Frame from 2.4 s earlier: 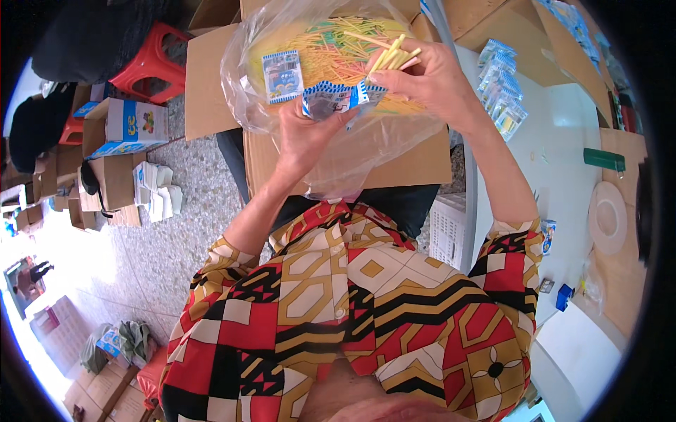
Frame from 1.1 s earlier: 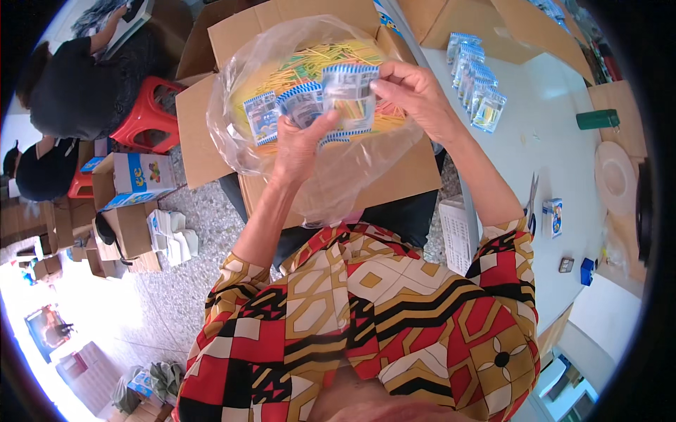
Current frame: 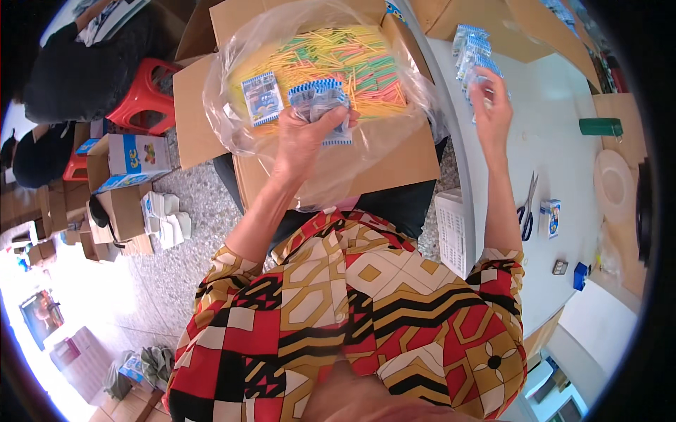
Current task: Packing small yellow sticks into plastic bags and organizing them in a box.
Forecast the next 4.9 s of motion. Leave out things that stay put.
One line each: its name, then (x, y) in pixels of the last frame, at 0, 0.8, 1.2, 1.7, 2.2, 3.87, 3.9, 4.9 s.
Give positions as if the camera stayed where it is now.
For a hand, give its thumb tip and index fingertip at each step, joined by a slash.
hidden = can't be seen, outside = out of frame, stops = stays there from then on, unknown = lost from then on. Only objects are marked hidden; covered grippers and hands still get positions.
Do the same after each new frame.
blue-and-white plastic bag: (485, 87) (488, 103) stops
blue-and-white plastic bag: hidden (326, 122) (328, 126) (325, 130) (324, 133) (306, 135) stops
stack of empty blue-and-white bags: (319, 103) (307, 118) (309, 121) (308, 126) (305, 134) (273, 140) stops
left hand: (340, 110)/(340, 101) (334, 122)/(333, 105) (336, 128)/(334, 113) (331, 137)/(331, 122) (328, 138)/(326, 127) (305, 139)/(299, 126) stops
right hand: (471, 88)/(476, 75) (349, 111)/(348, 89) (353, 124)/(346, 110) (359, 131)/(352, 124) (341, 131)/(339, 122) (336, 37)/(324, 31) (338, 37)/(326, 31) (342, 37)/(335, 33)

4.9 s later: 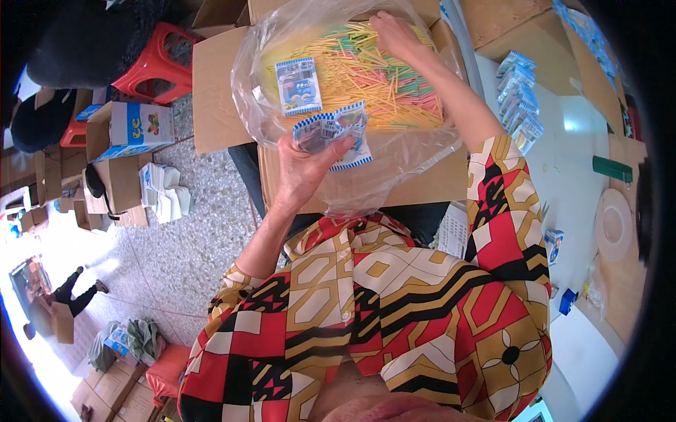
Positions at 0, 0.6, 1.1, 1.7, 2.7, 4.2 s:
blue-and-white plastic bag: (350, 135) (351, 138) (356, 137) (380, 131) (381, 130) (383, 106)
stack of empty blue-and-white bags: (313, 134) (310, 133) (314, 131) (347, 124) (350, 128) (348, 91)
bunch of yellow sticks: (380, 42) (399, 47) (411, 105) (432, 84) (422, 77) (405, 70)
left hand: (350, 141)/(345, 122) (351, 143)/(343, 121) (357, 143)/(349, 122) (374, 136)/(373, 121) (377, 138)/(372, 130) (383, 106)/(381, 90)
right hand: (385, 32)/(378, 26) (395, 45)/(398, 46) (404, 116)/(408, 114) (420, 97)/(412, 90) (410, 89)/(398, 82) (409, 62)/(377, 60)

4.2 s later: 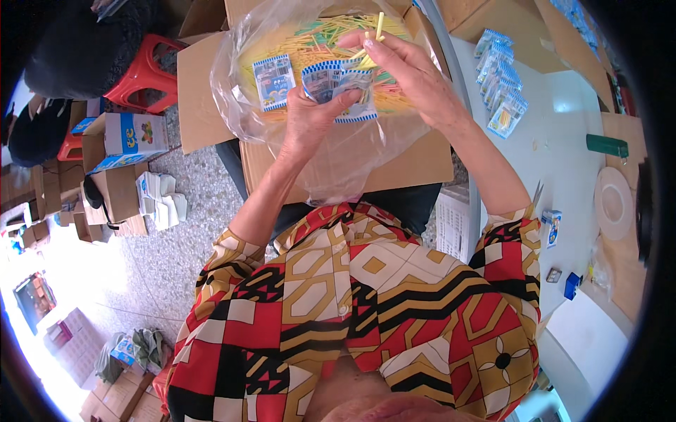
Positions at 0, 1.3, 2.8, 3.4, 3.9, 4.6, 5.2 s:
blue-and-white plastic bag: (356, 94) (359, 91) (508, 117) stops
blue-and-white plastic bag: hidden hidden hidden (343, 120) (359, 119) (319, 109) (310, 113)
stack of empty blue-and-white bags: (320, 82) (314, 84) (333, 98) (324, 121) (329, 120) (280, 115) (272, 118)
bunch of yellow sticks: (369, 53) (359, 78) hidden hidden hidden hidden hidden
left hand: (356, 93)/(352, 78) (351, 93)/(349, 78) (355, 102)/(357, 96) (352, 123)/(351, 111) (356, 126)/(355, 117) (317, 116)/(314, 101) (310, 119)/(305, 103)
right hand: (370, 44)/(342, 47) (382, 74)/(370, 64) (516, 104)/(526, 95) (368, 120)/(372, 111) (383, 120)/(379, 110) (371, 48)/(367, 35) (350, 33)/(333, 18)

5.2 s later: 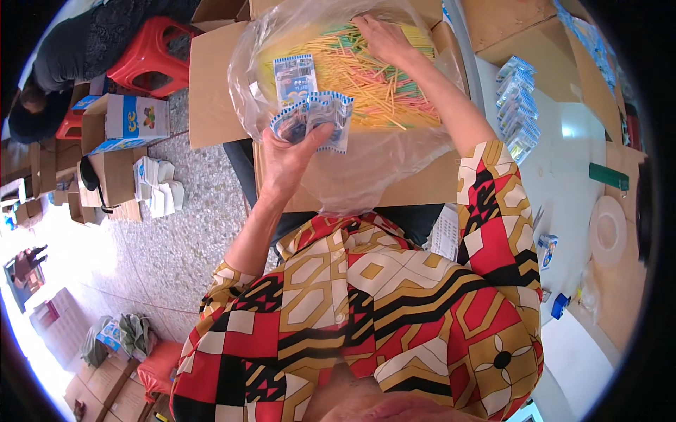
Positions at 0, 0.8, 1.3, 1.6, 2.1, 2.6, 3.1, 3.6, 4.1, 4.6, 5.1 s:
blue-and-white plastic bag: (330, 121) (339, 126) (332, 125) (338, 125) (352, 127) (372, 123) (375, 128) (381, 134) (373, 131) (369, 119) (370, 119)
stack of empty blue-and-white bags: (289, 122) (300, 126) (293, 126) (296, 123) (311, 124) (335, 122) (341, 130) (345, 137) (338, 133) (332, 124) (340, 121)
bunch of yellow sticks: hidden hidden (384, 23) (407, 64) (404, 96) (434, 82) (399, 88) (397, 92) (412, 86) (434, 120) (417, 105)
left hand: (329, 128)/(324, 110) (338, 133)/(332, 114) (333, 132)/(329, 115) (337, 131)/(333, 113) (349, 134)/(347, 118) (366, 132)/(365, 116) (362, 138)/(357, 131) (360, 143)/(359, 133) (367, 145)/(365, 134) (369, 132)/(364, 117) (372, 134)/(371, 118)
right hand: (372, 38)/(357, 21) (375, 36)/(365, 26) (382, 24)/(384, 25) (399, 67)/(407, 71) (400, 104)/(402, 102) (416, 92)/(411, 74) (389, 99)/(379, 89) (387, 104)/(381, 100) (397, 102)/(384, 90) (408, 111)/(414, 96) (396, 116)/(392, 104)

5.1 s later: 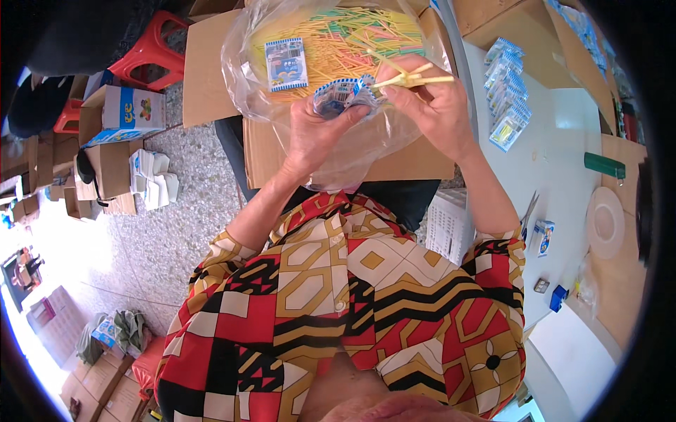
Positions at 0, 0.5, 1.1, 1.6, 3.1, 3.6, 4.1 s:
blue-and-white plastic bag: (361, 96) (371, 85) (371, 81) (338, 91) (342, 102) stops
stack of empty blue-and-white bags: (331, 98) (333, 79) (329, 71) (300, 74) (304, 87) stops
bunch of yellow sticks: (407, 78) (386, 45) (377, 67) hidden hidden hidden hidden
left hand: (363, 110)/(362, 95) (366, 89)/(366, 74) (365, 83)/(363, 64) (339, 88)/(335, 74) (340, 99)/(338, 83) stops
right hand: (386, 89)/(381, 77) (388, 48)/(372, 43) (398, 45)/(371, 33) (408, 34)/(399, 25) (368, 31)/(365, 21) (365, 28)/(356, 20) (382, 19)/(380, 9)

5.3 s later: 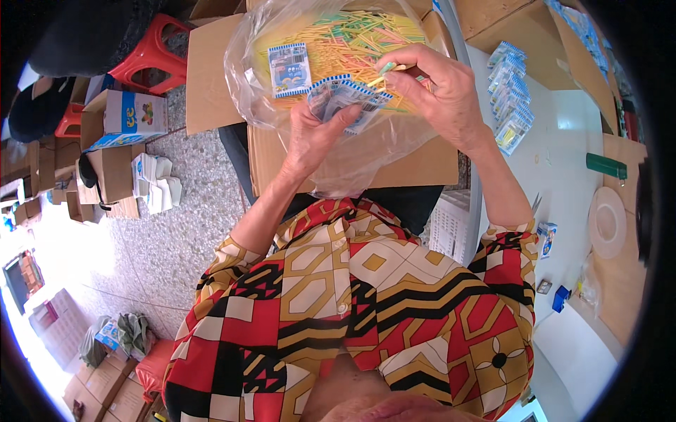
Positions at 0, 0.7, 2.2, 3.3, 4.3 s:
blue-and-white plastic bag: (362, 108) (370, 109) (502, 119) (506, 133) (514, 140)
stack of empty blue-and-white bags: (327, 98) (335, 94) (362, 101) (377, 111) (388, 119)
left hand: (357, 108)/(356, 90) (367, 107)/(365, 90) (370, 93)/(387, 98) (385, 104)/(392, 107) (386, 136)/(380, 133)
right hand: (388, 78)/(384, 64) (382, 84)/(374, 75) (521, 121)/(520, 110) (520, 129)/(521, 120) (401, 126)/(404, 110)

